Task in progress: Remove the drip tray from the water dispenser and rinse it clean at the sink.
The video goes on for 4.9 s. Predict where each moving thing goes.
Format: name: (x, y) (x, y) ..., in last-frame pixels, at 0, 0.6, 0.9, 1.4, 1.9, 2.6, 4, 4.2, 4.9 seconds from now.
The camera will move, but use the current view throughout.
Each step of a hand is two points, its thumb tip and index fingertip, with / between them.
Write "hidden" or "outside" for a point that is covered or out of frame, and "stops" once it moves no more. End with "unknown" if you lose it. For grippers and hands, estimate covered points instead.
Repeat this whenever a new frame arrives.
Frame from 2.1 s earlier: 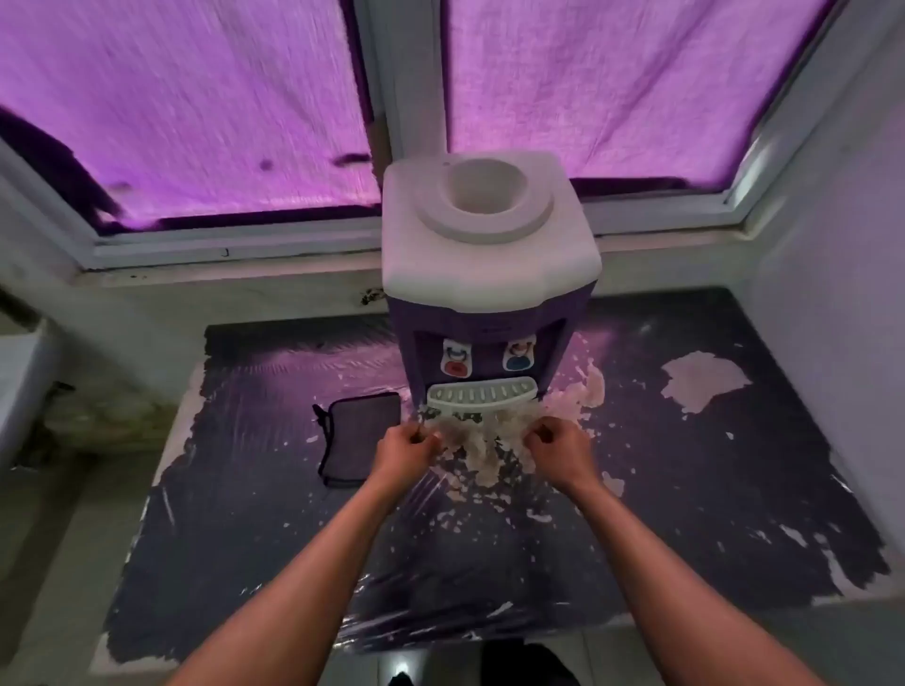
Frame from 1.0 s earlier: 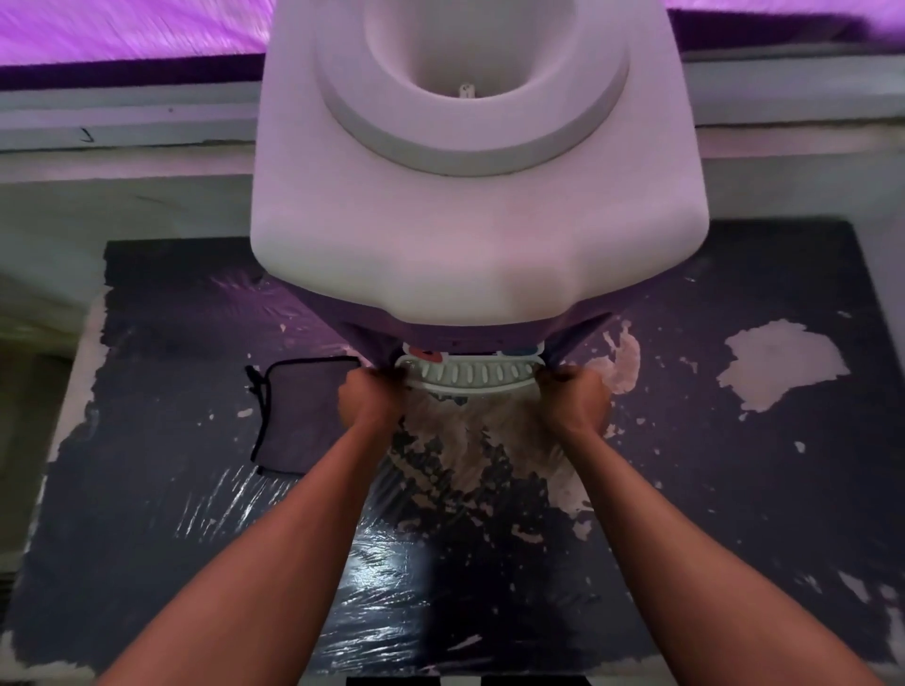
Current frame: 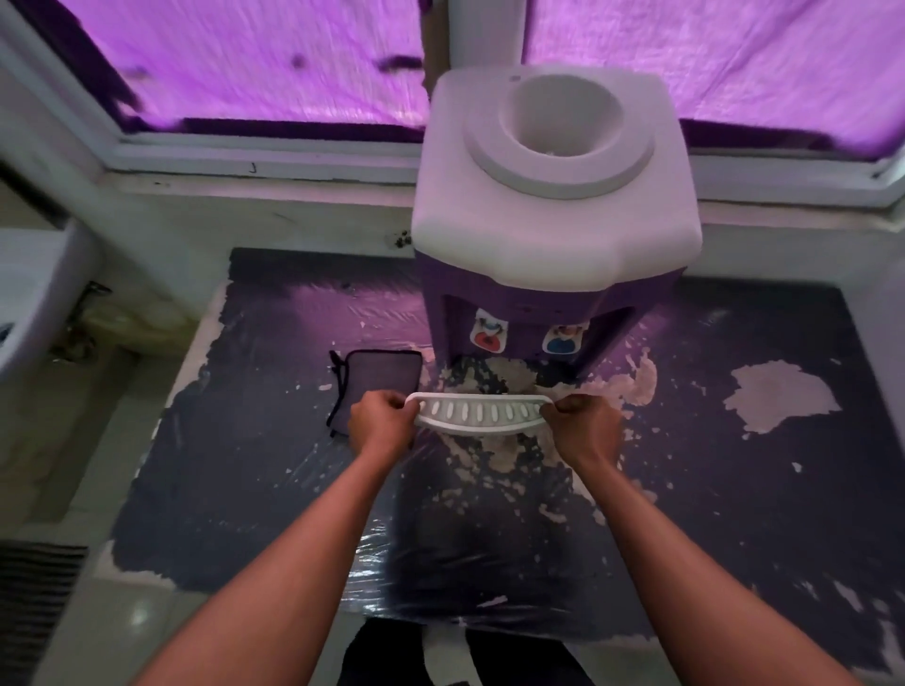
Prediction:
white slotted drip tray: (479, 412) (290, 455) (173, 441) (97, 334) (48, 294) outside outside outside outside
left hand: (419, 398)/(411, 405) (228, 444)/(224, 460) (105, 436)/(99, 443) (50, 338)/(43, 344) (21, 283)/(19, 288) outside outside outside outside
right hand: (544, 402)/(546, 408) (368, 434)/(379, 446) (251, 416)/(272, 429) (148, 306)/(173, 322) (88, 271)/(106, 293) (2, 299)/(30, 322) outside outside outside

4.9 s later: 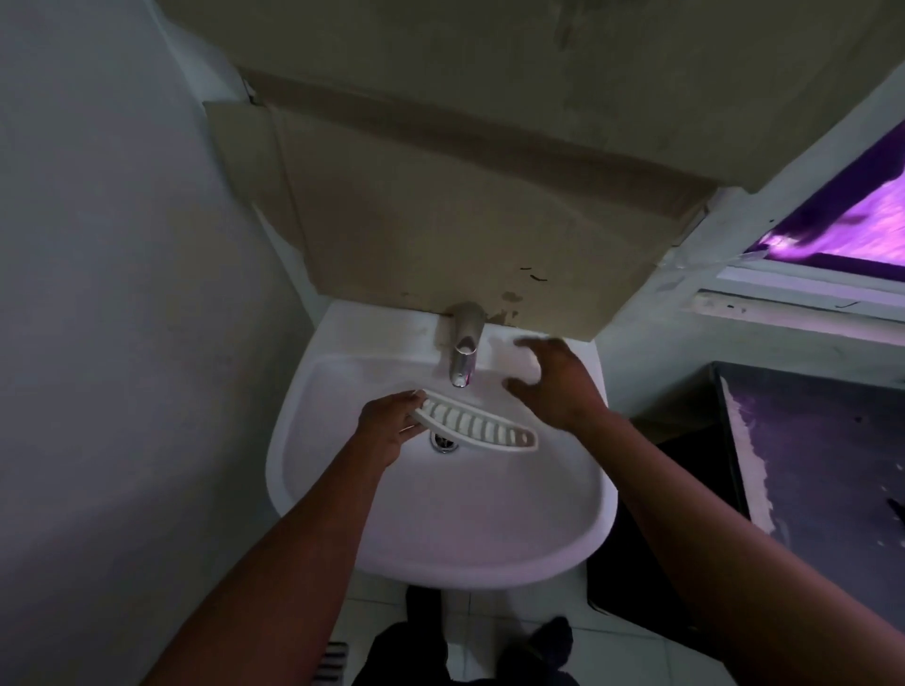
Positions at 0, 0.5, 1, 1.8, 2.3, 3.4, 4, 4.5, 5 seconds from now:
white slotted drip tray: (477, 424) (481, 408) (500, 413) (493, 412) (488, 412) (453, 405) (453, 399) (446, 397) (435, 397)
left hand: (425, 399)/(424, 397) (429, 388)/(429, 387) (448, 393)/(449, 389) (439, 390)/(442, 389) (436, 386)/(440, 387) (440, 399)/(445, 400) (436, 388)/(440, 390) (426, 390)/(431, 390) (412, 389)/(418, 387)
right hand: (504, 384)/(519, 343) (463, 355)/(466, 329) (495, 362)/(497, 321) (466, 427)/(452, 388) (467, 432)/(461, 401) (462, 429)/(461, 391) (463, 425)/(466, 388) (466, 427)/(464, 393) (461, 426)/(460, 400)

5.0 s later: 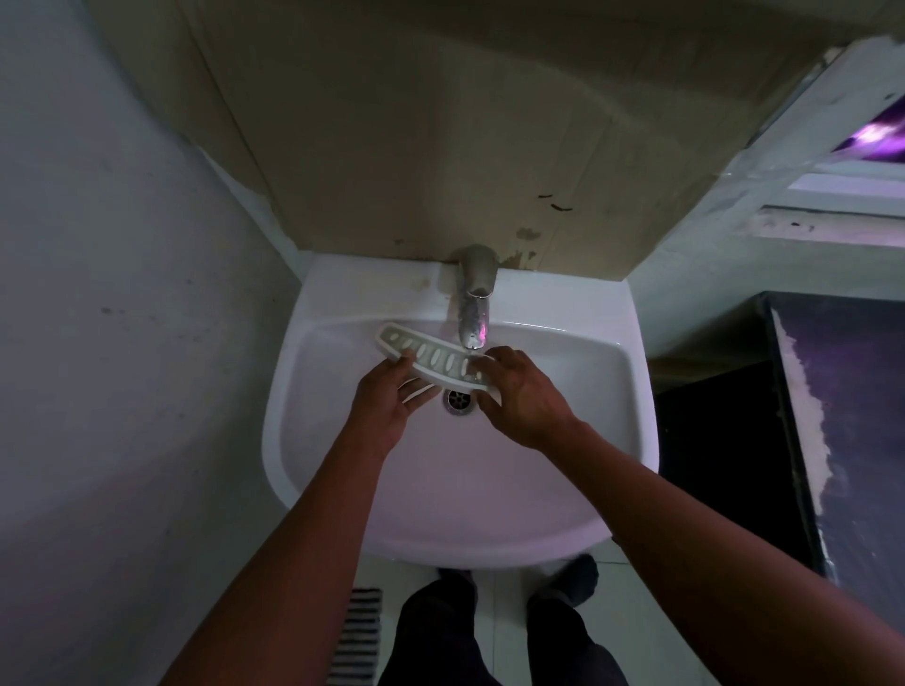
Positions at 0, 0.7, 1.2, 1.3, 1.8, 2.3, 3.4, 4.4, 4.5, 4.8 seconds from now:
white slotted drip tray: (443, 362) (443, 378) (454, 408) (457, 411) (463, 407) (476, 403) (493, 405) (560, 404) (607, 413) (802, 498)
left hand: (416, 354)/(423, 352) (409, 366)/(406, 362) (428, 373)/(418, 389) (432, 376)/(423, 393) (436, 373)/(425, 395) (420, 370)/(429, 391) (410, 403)/(414, 406) (482, 387)/(471, 388) (531, 391)/(520, 391) (729, 466)/(709, 457)
right hand: (476, 393)/(472, 363) (479, 391)/(485, 368) (502, 375)/(503, 370) (504, 357)/(509, 323) (493, 346)/(472, 283) (521, 402)/(530, 387) (574, 387)/(559, 388) (650, 429)/(629, 406) (703, 447)/(680, 421) outside

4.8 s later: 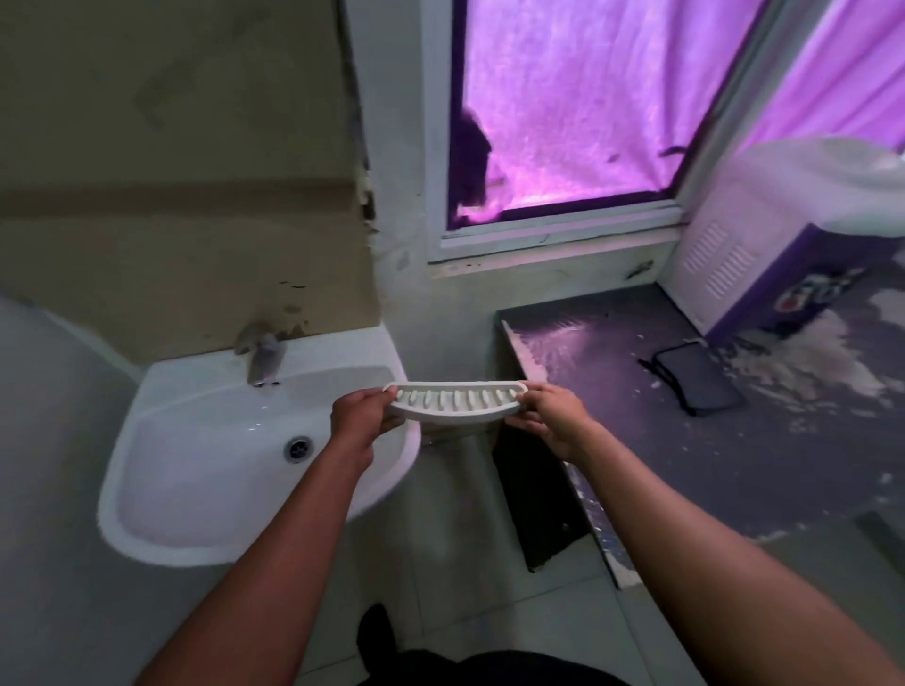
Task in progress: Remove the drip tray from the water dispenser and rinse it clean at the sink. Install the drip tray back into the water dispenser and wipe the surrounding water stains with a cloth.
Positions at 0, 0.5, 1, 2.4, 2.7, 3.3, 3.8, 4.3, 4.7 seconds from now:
white slotted drip tray: (457, 400) (663, 424) (775, 410) (769, 346) (755, 342) (762, 336) (768, 331) stops
left hand: (398, 392)/(395, 393) (612, 409)/(607, 411) (722, 394)/(719, 396) (732, 354)/(741, 351) unknown
right hand: (517, 403)/(509, 388) (742, 435)/(740, 426) (852, 418)/(852, 411) (814, 330)/(810, 330) (801, 325)/(799, 328) unknown

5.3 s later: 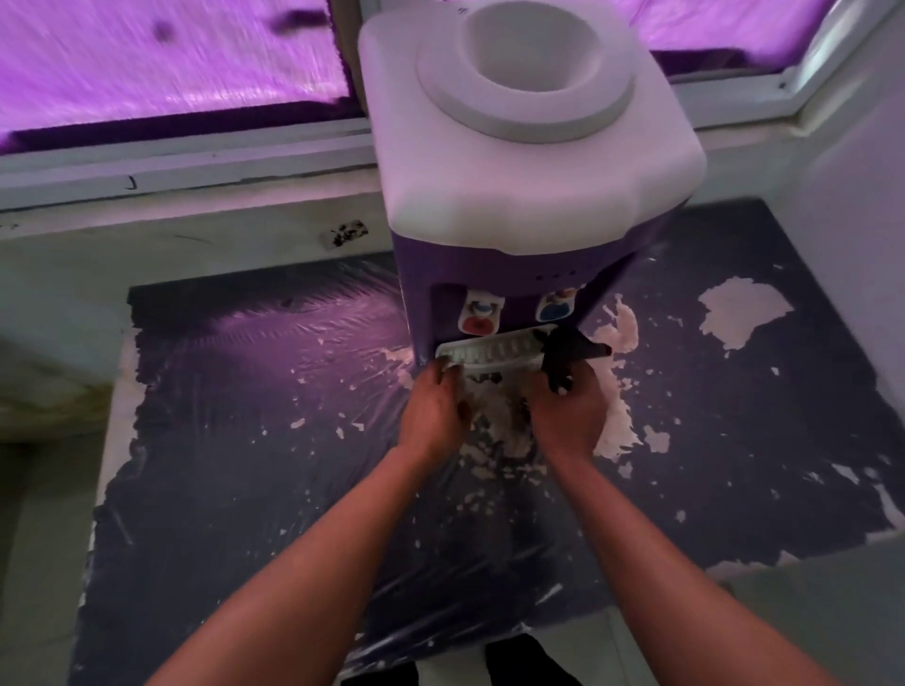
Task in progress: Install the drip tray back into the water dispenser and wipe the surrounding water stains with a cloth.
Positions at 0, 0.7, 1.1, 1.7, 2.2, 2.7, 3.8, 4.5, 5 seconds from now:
dark gray cloth with black trim: (568, 354) (498, 346) (504, 363) (528, 361) (483, 376) (492, 381) (458, 375) (477, 396) (499, 391)
left hand: (461, 407)/(455, 368) (473, 408)/(455, 358) (474, 404)/(455, 353) (479, 404)/(453, 354) (478, 403)/(458, 354) (490, 397)/(457, 352) (451, 400)/(454, 368) (527, 419)/(526, 388) (543, 409)/(547, 401)
right hand: (541, 371)/(550, 365) (497, 374)/(488, 347) (474, 380)/(468, 353) (532, 376)/(537, 334) (512, 378)/(502, 349) (521, 359)/(512, 338) (526, 363)/(520, 332) (530, 356)/(516, 333) (537, 358)/(527, 328)

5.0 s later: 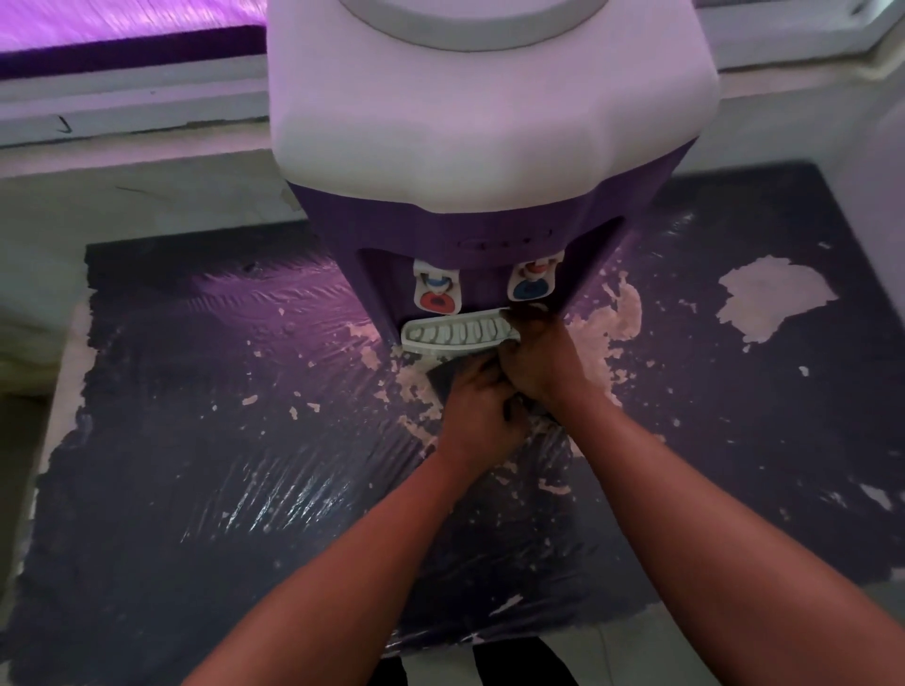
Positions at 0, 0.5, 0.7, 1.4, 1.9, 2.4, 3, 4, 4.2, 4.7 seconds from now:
dark gray cloth with black trim: (468, 378) (510, 379) (511, 376) (529, 377) (480, 385) (399, 416) (417, 422) (510, 421) (568, 407) (542, 426)
left hand: (514, 402)/(521, 392) (461, 377)/(469, 339) (466, 378)/(471, 338) (464, 382)/(470, 339) (454, 393)/(462, 351) (390, 424)/(369, 406) (390, 400)/(394, 402) (482, 432)/(459, 397) (551, 421)/(551, 419) (486, 390)/(478, 331)
right hand: (513, 342)/(507, 307) (473, 414)/(476, 378) (489, 405)/(488, 374) (509, 407)/(522, 379) (449, 422)/(456, 391) (407, 412)/(404, 396) (419, 396)/(398, 407) (520, 401)/(530, 396) (556, 354)/(553, 361) (533, 328)/(536, 321)

